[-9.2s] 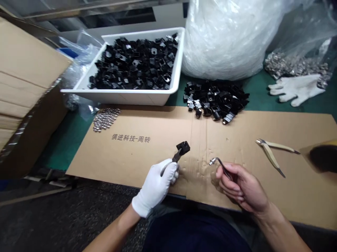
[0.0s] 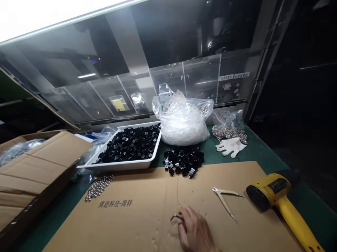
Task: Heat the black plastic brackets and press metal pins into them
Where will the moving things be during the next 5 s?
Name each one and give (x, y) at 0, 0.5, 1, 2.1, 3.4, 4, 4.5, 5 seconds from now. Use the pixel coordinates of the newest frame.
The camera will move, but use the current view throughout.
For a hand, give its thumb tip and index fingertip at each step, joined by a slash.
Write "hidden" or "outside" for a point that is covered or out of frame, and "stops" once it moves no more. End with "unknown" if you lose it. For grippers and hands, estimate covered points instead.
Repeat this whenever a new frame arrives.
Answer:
red and black pliers: hidden hidden outside (174, 234) (169, 185) (172, 187) (166, 183) (164, 186)
L-shaped hex key: (179, 218) (191, 184) (211, 183) (200, 201) (199, 192) stops
yellow heat gun: (274, 190) (274, 190) (274, 190) (274, 190) (274, 190) (252, 189) (234, 188) (231, 187)
black plastic bracket: hidden (190, 170) (191, 188) (184, 215) (175, 175) (179, 177) (172, 173) (170, 177)
right hand: (184, 221)/(179, 215) (189, 182)/(189, 175) (193, 191)/(190, 182) (189, 221)/(182, 208) (233, 201)/(231, 187) unknown

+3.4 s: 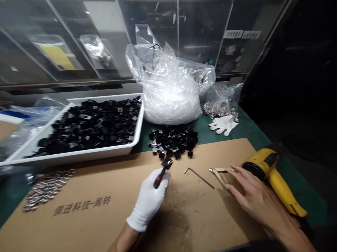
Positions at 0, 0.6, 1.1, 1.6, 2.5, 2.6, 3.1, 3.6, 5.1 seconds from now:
red and black pliers: (160, 176) (164, 177) (155, 173) (153, 177) stops
yellow heat gun: (265, 165) (248, 166) (232, 168) (229, 167) (228, 166) stops
black plastic bracket: (167, 163) (172, 165) (161, 161) (159, 165) stops
left hand: (167, 174)/(167, 178) (168, 174)/(167, 180) (158, 172)/(159, 173) (159, 174)/(157, 182) (160, 175)/(161, 177) (160, 174)/(161, 177) (161, 174)/(161, 177) (161, 175)/(161, 178) (158, 175)/(158, 176)

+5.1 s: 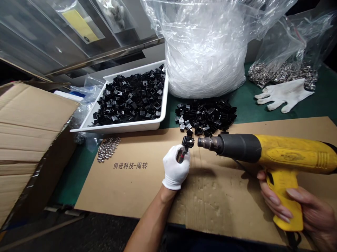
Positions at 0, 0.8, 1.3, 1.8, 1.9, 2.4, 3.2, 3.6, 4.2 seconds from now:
red and black pliers: (182, 153) (182, 152) (182, 152) (182, 152) (182, 152) (182, 152) (182, 159) (179, 160) (175, 162)
yellow heat gun: (280, 153) (280, 153) (280, 153) (280, 152) (280, 152) (280, 152) (278, 154) (275, 154) (273, 155)
black plastic bracket: (188, 142) (188, 142) (188, 141) (189, 141) (189, 141) (189, 141) (192, 150) (190, 151) (187, 155)
left hand: (186, 151)/(186, 152) (186, 151)/(186, 151) (186, 151)/(186, 151) (186, 151)/(187, 151) (186, 152)/(187, 151) (186, 152)/(186, 151) (189, 168)/(192, 173) (186, 171)/(190, 176) (178, 172)/(182, 180)

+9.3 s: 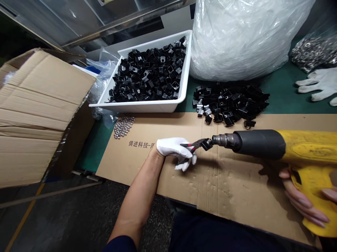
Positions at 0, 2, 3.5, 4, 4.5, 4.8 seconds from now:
red and black pliers: (191, 147) (206, 143) (207, 142) (196, 137) (201, 144) (206, 155)
L-shaped hex key: hidden (262, 153) (262, 153) (262, 153) (262, 153) (252, 150)
yellow heat gun: (304, 148) outside outside outside outside outside
black plastic bracket: (207, 144) (206, 127) (209, 126) (196, 123) (207, 128) (218, 141)
left hand: (193, 158)/(194, 165) (213, 138)/(205, 140) (214, 139)/(209, 140) (209, 138)/(208, 137) (212, 144)/(213, 146) (214, 155)/(215, 159)
right hand: (321, 184)/(285, 174) outside/(296, 177) outside/(315, 182) unknown

